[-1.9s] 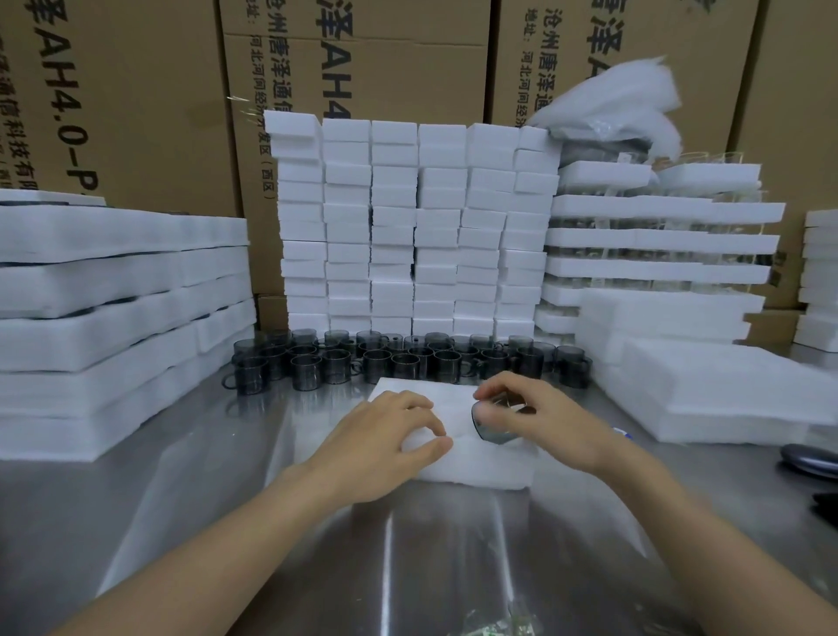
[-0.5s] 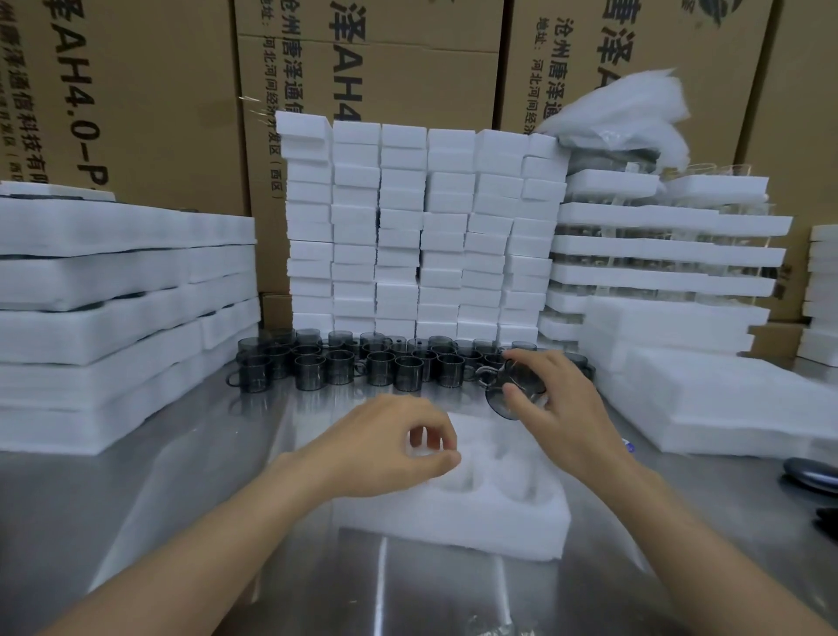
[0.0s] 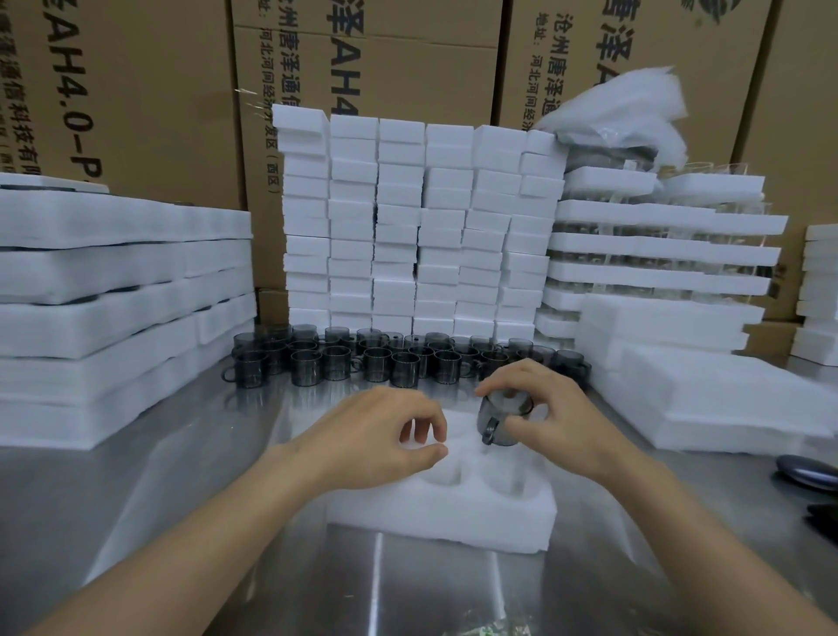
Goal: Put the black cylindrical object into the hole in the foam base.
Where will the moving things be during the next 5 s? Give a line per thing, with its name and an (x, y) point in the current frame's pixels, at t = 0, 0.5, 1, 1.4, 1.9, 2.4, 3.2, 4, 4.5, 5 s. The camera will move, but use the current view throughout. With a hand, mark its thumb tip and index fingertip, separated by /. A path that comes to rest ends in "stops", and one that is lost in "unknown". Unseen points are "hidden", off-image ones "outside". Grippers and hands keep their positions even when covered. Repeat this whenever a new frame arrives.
smoky black glass cup: (405, 370) (405, 370) (405, 370) (405, 370) hidden hidden (491, 365) (477, 356) (470, 367) (471, 367)
left hand: (447, 444)/(438, 436) (447, 440)/(438, 438) (445, 435)/(438, 435) (444, 436)/(437, 441) (422, 365)/(430, 341) (425, 369)/(429, 371) (485, 400)/(490, 349) (438, 331)/(467, 355) (433, 338)/(466, 376) (471, 350)/(466, 341)
right hand: (506, 427)/(476, 399) (497, 439)/(473, 410) (455, 443)/(438, 399) (473, 411)/(462, 383) (619, 389)/(654, 363) (544, 390)/(554, 359) (484, 391)/(501, 338) (484, 373)/(506, 397) (484, 381)/(504, 401) (478, 396)/(496, 386)

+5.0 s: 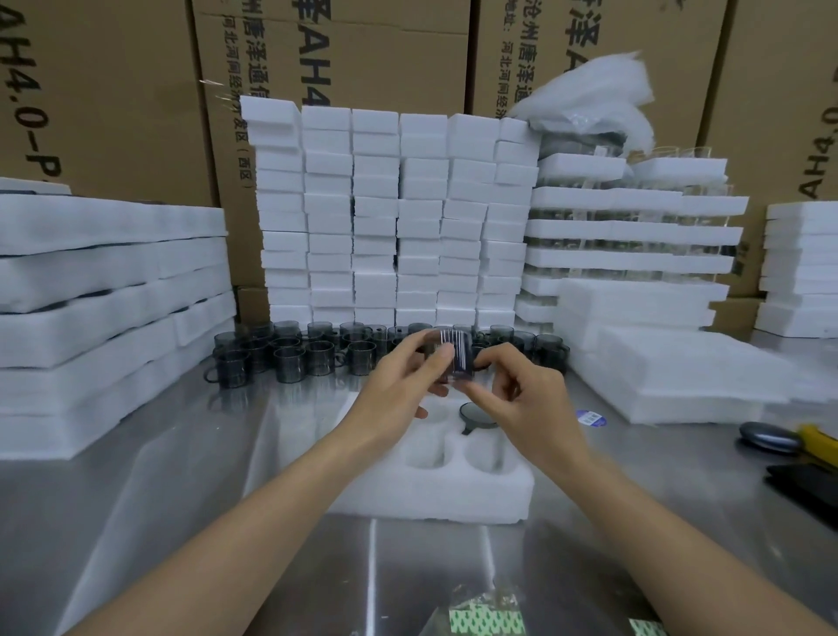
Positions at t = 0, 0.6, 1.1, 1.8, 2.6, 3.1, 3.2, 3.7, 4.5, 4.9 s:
smoky black glass cup: (453, 355) (471, 358) (467, 379) (454, 372) (491, 431) (489, 443) (488, 450) stops
left hand: (451, 339)/(447, 331) (432, 352)/(435, 336) (480, 400)/(449, 331) (467, 379)/(455, 334) (530, 456)/(503, 421) (529, 466)/(505, 422) (530, 462)/(506, 436) (342, 334)/(349, 333) (306, 386)/(299, 348) (299, 384)/(288, 348)
right hand: (461, 383)/(478, 372) (458, 383)/(478, 341) (452, 409)/(456, 358) (456, 402)/(449, 351) (495, 361)/(492, 373) (494, 358)/(492, 377) (495, 361)/(491, 378) (485, 385)/(485, 398) (486, 390)/(488, 404) (488, 392)/(486, 405)

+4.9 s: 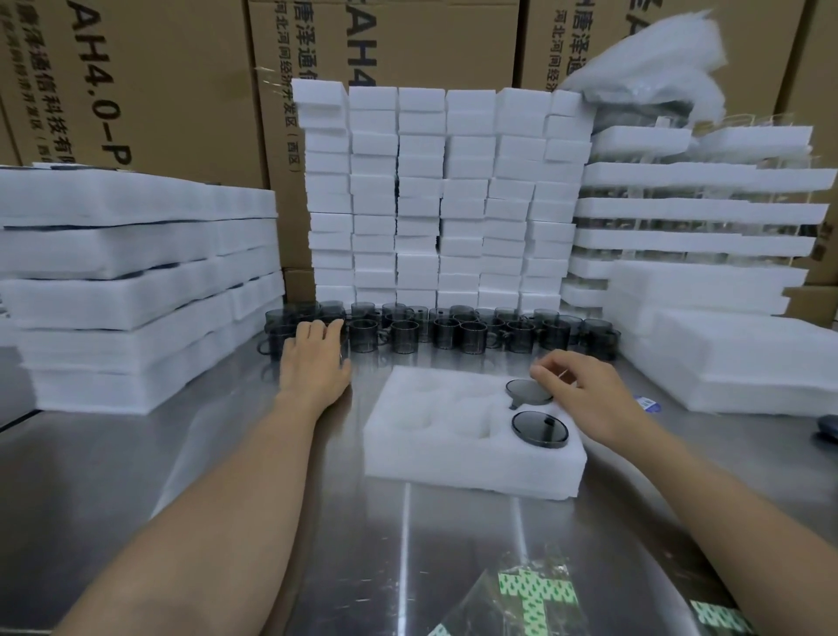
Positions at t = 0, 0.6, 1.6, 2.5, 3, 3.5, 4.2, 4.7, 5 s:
smoky black glass cup: hidden (370, 329) (525, 314) (510, 306) (509, 304) (528, 314) (520, 303) (510, 326) (480, 398)
left hand: (345, 359)/(335, 324) (392, 340)/(382, 332) (525, 346)/(513, 273) (513, 289)/(521, 329) (534, 312)/(507, 300) (539, 300)/(531, 300) (509, 266)/(507, 291) (512, 312)/(509, 304) (497, 401)/(489, 373)
right hand: (535, 370)/(533, 383) (537, 367)/(535, 377) (531, 347)/(542, 291) (510, 356)/(536, 288) (512, 357)/(532, 303) (510, 347)/(550, 307) (539, 310)/(519, 320) (538, 313)/(505, 327) (528, 329)/(513, 340)

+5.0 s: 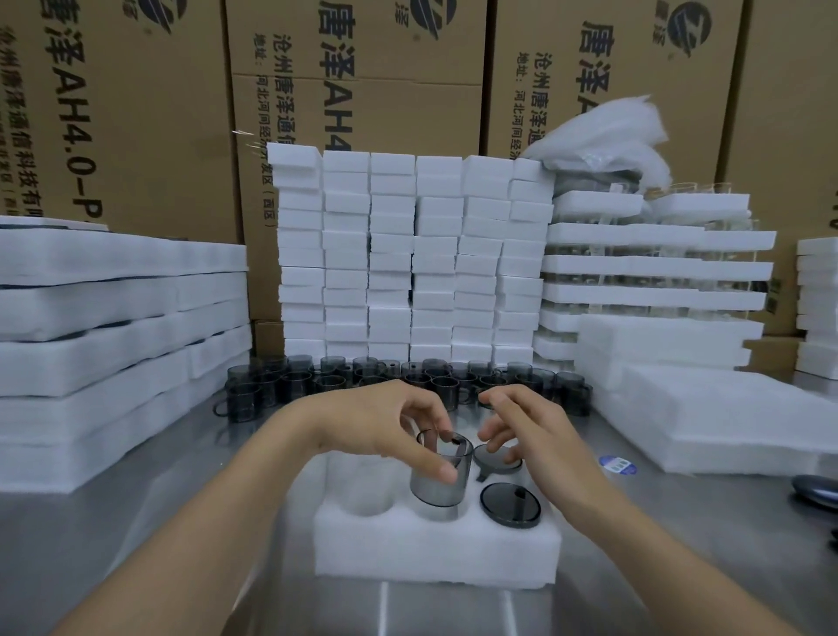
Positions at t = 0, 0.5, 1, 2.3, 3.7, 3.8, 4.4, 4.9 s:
smoky black glass cup: (441, 469) (440, 488) (436, 496) stops
smoky black glass cup: (241, 403) (241, 403) (241, 403) (318, 365) (493, 370) (488, 368) (468, 381) (478, 388)
left hand: (457, 474)/(452, 439) (442, 522)/(438, 469) (448, 445)/(436, 448) (325, 365)/(336, 356) (500, 376)/(476, 323) (482, 339)/(488, 347) (445, 353)/(474, 392) (451, 367)/(476, 362)
right hand: (492, 391)/(478, 402) (489, 396)/(476, 410) (484, 404)/(473, 417) (482, 411)/(472, 418) (486, 405)/(498, 364) (494, 402)/(493, 392) (476, 414)/(494, 399) (472, 425)/(488, 371)

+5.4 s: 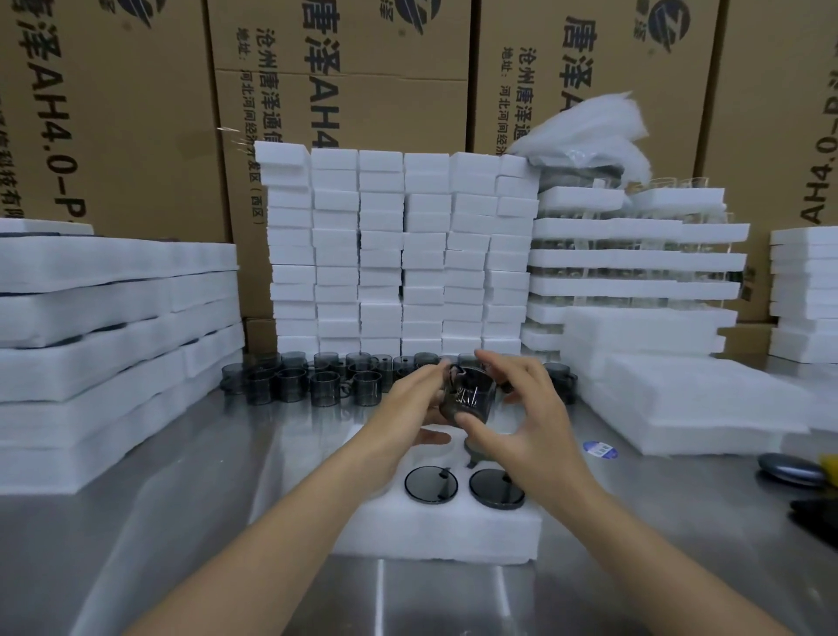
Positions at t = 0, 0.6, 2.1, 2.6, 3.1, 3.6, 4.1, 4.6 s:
smoky black glass cup: (467, 395) (491, 407) (365, 450) (361, 461) (363, 470) (365, 476) (364, 484) (367, 486)
left hand: (451, 361)/(470, 374) (476, 373)/(479, 377) (358, 454)/(393, 419) (353, 474)/(373, 441) (369, 479)/(376, 450) (369, 498)/(379, 463) (377, 492)/(397, 449) (424, 416)/(414, 417)
right hand: (460, 416)/(477, 353) (460, 427)/(481, 392) (473, 411)/(472, 390) (473, 411)/(473, 393) (474, 412)/(471, 396) (474, 413)/(471, 399) (475, 413)/(471, 401) (493, 415)/(493, 412)

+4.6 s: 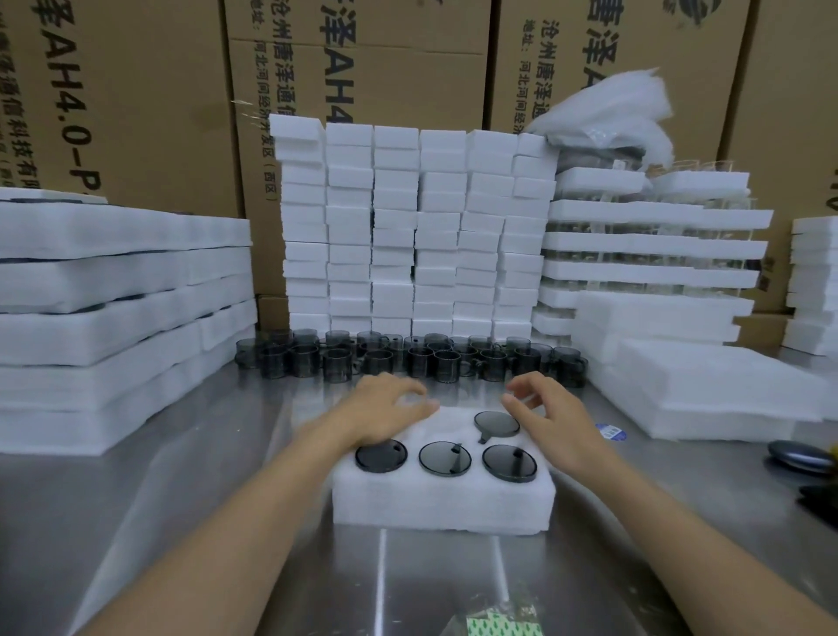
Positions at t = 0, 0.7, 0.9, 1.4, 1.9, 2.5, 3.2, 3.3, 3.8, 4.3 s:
smoky black glass cup: (526, 361) (526, 361) (526, 361) (528, 367) (503, 337) (459, 339) (462, 347) (465, 355) (456, 342) (446, 370)
left hand: (437, 393)/(426, 394) (413, 378)/(414, 399) (417, 387)/(416, 406) (414, 393)/(414, 410) (434, 382)/(441, 355) (452, 365)/(450, 310) (461, 379)/(456, 316) (473, 382)/(460, 321) (466, 363)/(443, 312) (465, 390)/(450, 334)
right hand: (505, 394)/(506, 392) (509, 374)/(522, 341) (518, 375)/(528, 361) (530, 370)/(535, 364) (506, 348)/(513, 347) (456, 372)/(464, 337) (489, 332)/(462, 349) (497, 326)/(455, 355) (466, 351)/(454, 353) (452, 375)/(459, 328)

